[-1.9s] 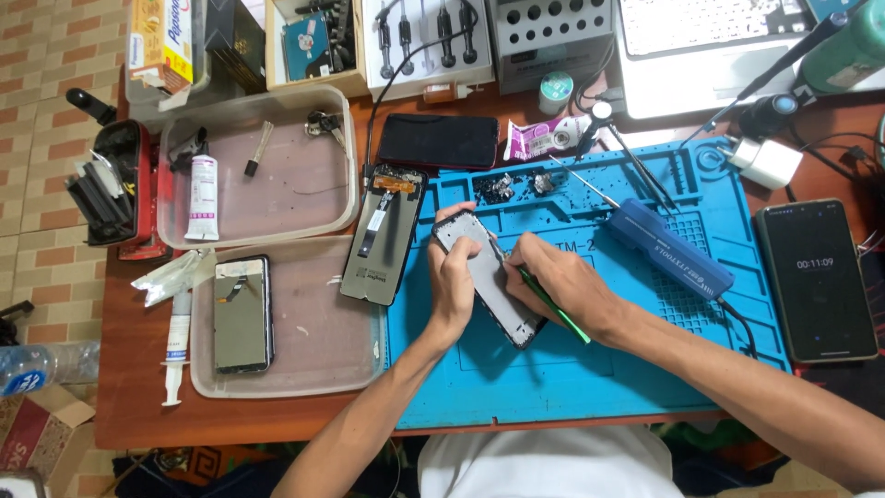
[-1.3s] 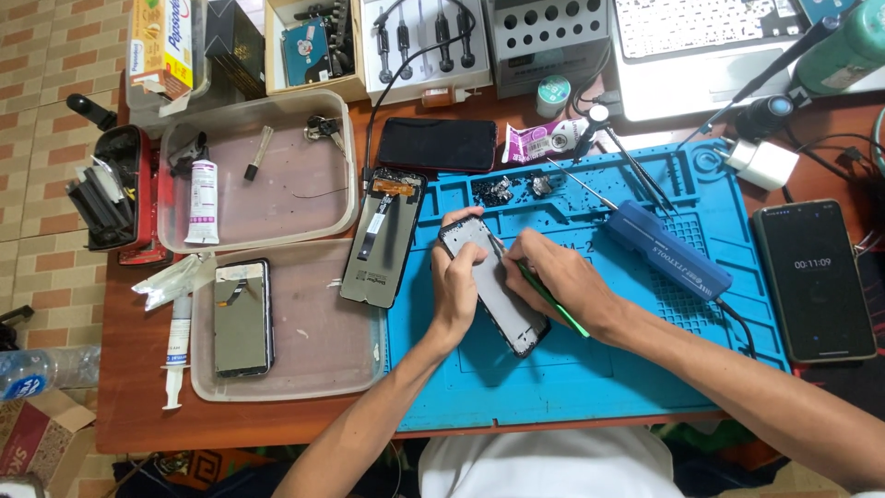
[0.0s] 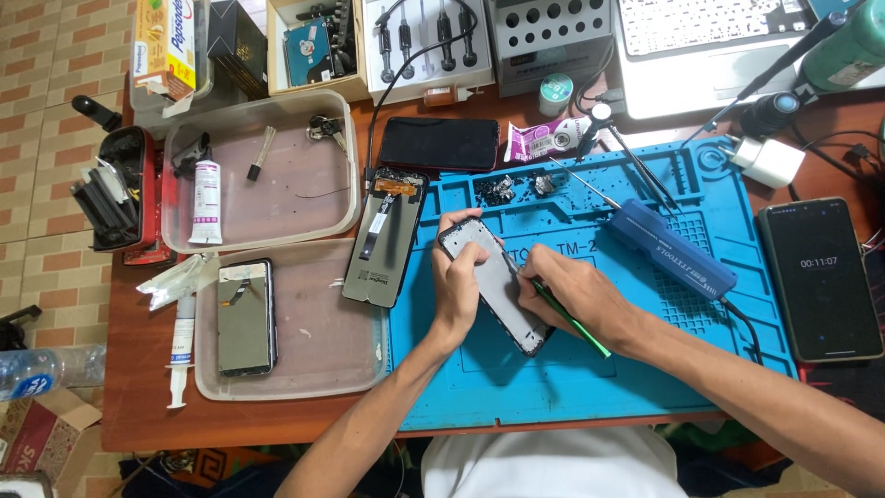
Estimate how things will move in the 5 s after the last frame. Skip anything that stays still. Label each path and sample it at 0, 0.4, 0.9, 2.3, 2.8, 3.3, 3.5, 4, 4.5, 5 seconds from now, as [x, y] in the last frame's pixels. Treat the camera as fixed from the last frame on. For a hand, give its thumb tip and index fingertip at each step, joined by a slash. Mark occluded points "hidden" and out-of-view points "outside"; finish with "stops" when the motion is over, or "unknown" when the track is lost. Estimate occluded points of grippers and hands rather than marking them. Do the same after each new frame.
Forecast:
green-handled craft knife: [561, 310] [556, 300] [560, 306] [556, 301] [559, 298] [557, 297] [560, 299] [551, 292] [556, 297] [554, 303]
right hand: [516, 285]/[529, 285] [513, 273]/[524, 276] [512, 285]/[526, 280] [513, 277]/[524, 278] [512, 275]/[526, 274] [511, 275]/[523, 270] [513, 277]/[525, 273] [513, 269]/[519, 269] [514, 276]/[524, 273] [513, 278]/[515, 274]

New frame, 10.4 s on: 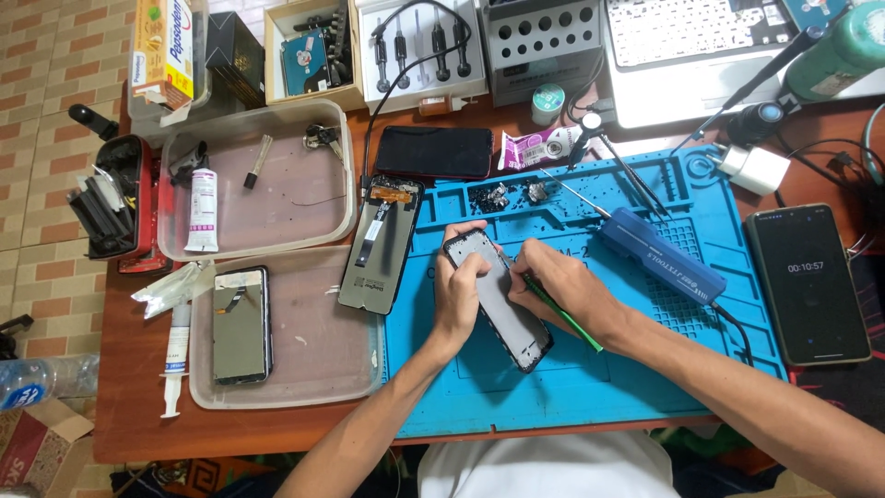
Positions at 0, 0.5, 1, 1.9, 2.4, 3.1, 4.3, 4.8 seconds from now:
phone body with screen removed: [498, 300] [498, 300] [498, 298] [498, 298] [496, 296] [519, 310] stops
green-handled craft knife: [553, 304] [549, 300] [554, 300] [555, 306] [588, 270] [580, 279] [583, 290] [581, 292]
left hand: [483, 264]/[488, 225] [482, 263]/[486, 224] [483, 261]/[487, 222] [486, 262]/[490, 221] [482, 261]/[496, 210] [494, 281]/[515, 211] [492, 289]/[518, 215] [504, 294]/[517, 219]
right hand: [507, 289]/[519, 282] [507, 280]/[517, 276] [505, 280]/[520, 279] [510, 287]/[520, 280] [539, 233]/[527, 243] [523, 252]/[517, 262] [524, 257]/[518, 264] [528, 260]/[522, 265]

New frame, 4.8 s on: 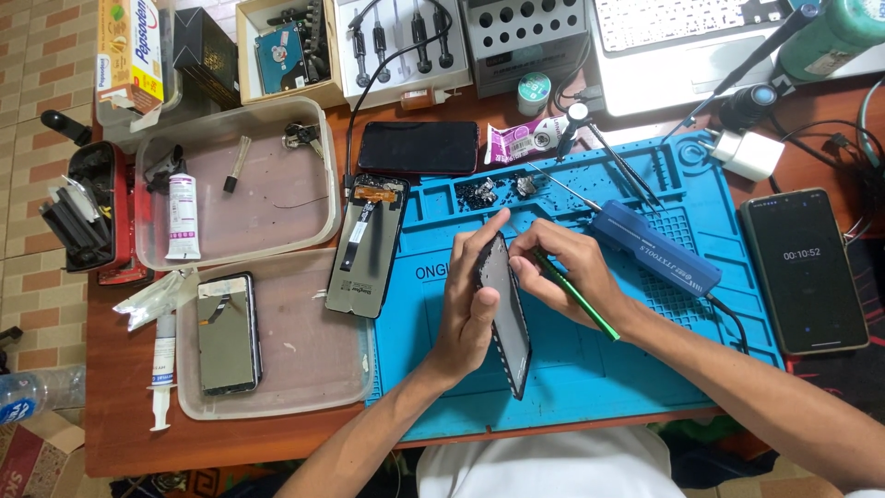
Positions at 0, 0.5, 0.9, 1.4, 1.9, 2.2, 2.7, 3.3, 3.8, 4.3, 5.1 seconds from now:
green-handled craft knife: [570, 288] [572, 290] [572, 285] [575, 273] [576, 277] [580, 273] [575, 279] [565, 299] [552, 304] [540, 305] [539, 302]
left hand: [488, 295]/[502, 215] [499, 300]/[505, 219] [491, 301]/[502, 220] [488, 298]/[500, 214] [500, 293]/[511, 221] [499, 288]/[510, 216] [491, 286]/[508, 221] [428, 244]/[479, 219] [429, 243]/[479, 231] stops
right hand: [514, 256]/[509, 261] [515, 253]/[512, 261] [525, 250]/[513, 256] [524, 233]/[510, 238] [515, 247]/[514, 251] [521, 238]/[515, 247] [519, 241]/[509, 250] [511, 267]/[511, 261] [504, 275]/[504, 269] [498, 287]/[504, 281] [493, 284]/[504, 279]

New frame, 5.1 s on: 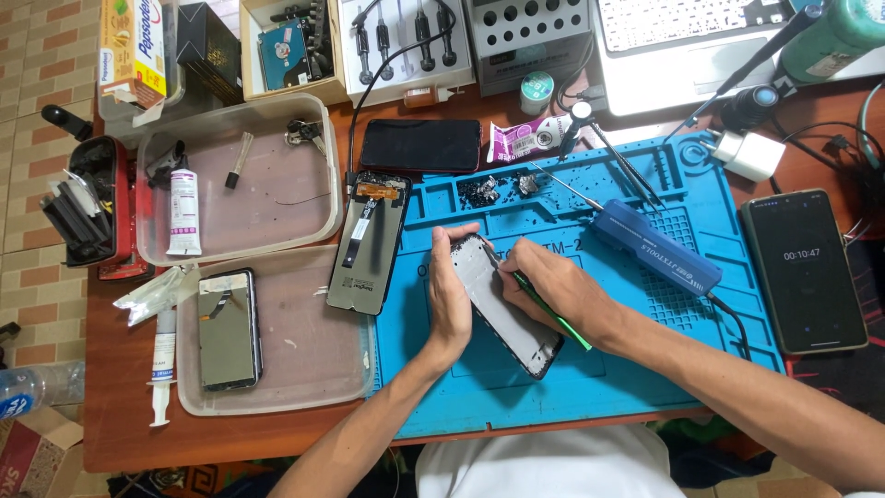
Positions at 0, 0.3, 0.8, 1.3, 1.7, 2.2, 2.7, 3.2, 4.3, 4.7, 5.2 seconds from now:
right hand: [495, 282]/[506, 278] [495, 274]/[506, 275] [496, 282]/[507, 281] [494, 284]/[508, 282] [497, 286]/[510, 285] [497, 281]/[508, 279] [496, 273]/[506, 274] [494, 267]/[500, 269] [506, 267]/[509, 260] [498, 272]/[507, 267] [497, 268]/[505, 262]

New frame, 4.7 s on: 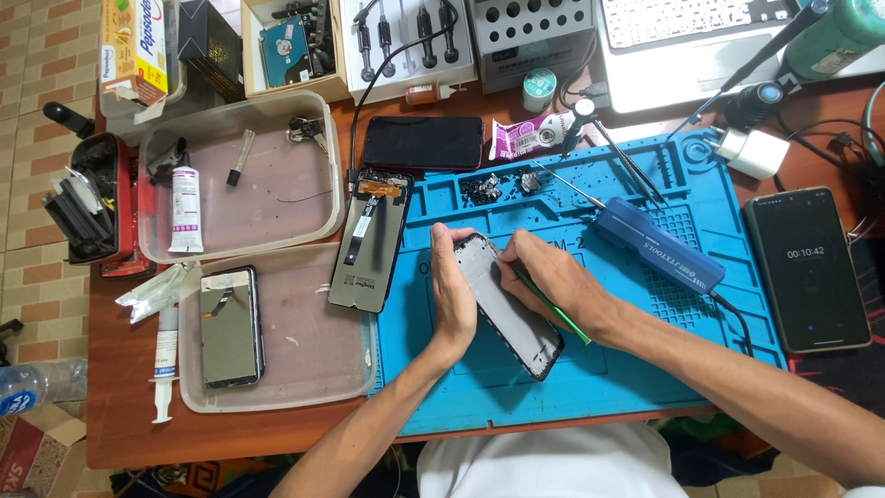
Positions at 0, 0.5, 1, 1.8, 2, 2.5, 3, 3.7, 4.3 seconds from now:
green-handled craft knife: [542, 297] [540, 291] [541, 290] [558, 268] [556, 262] [553, 265] [555, 263] [561, 281] [543, 298]
left hand: [434, 237]/[476, 241] [434, 237]/[476, 242] [434, 238]/[479, 241] [447, 234]/[497, 240] [457, 232]/[509, 242] [469, 244]/[504, 242] [451, 241]/[498, 237] [439, 234]/[479, 230] [442, 239]/[483, 236]
right hand: [498, 270]/[508, 265] [498, 265]/[505, 260] [500, 268]/[504, 264] [513, 233]/[506, 238] [503, 243]/[500, 236] [510, 243]/[512, 242] [519, 234]/[520, 241] [518, 258]/[519, 247] [499, 274]/[511, 274]

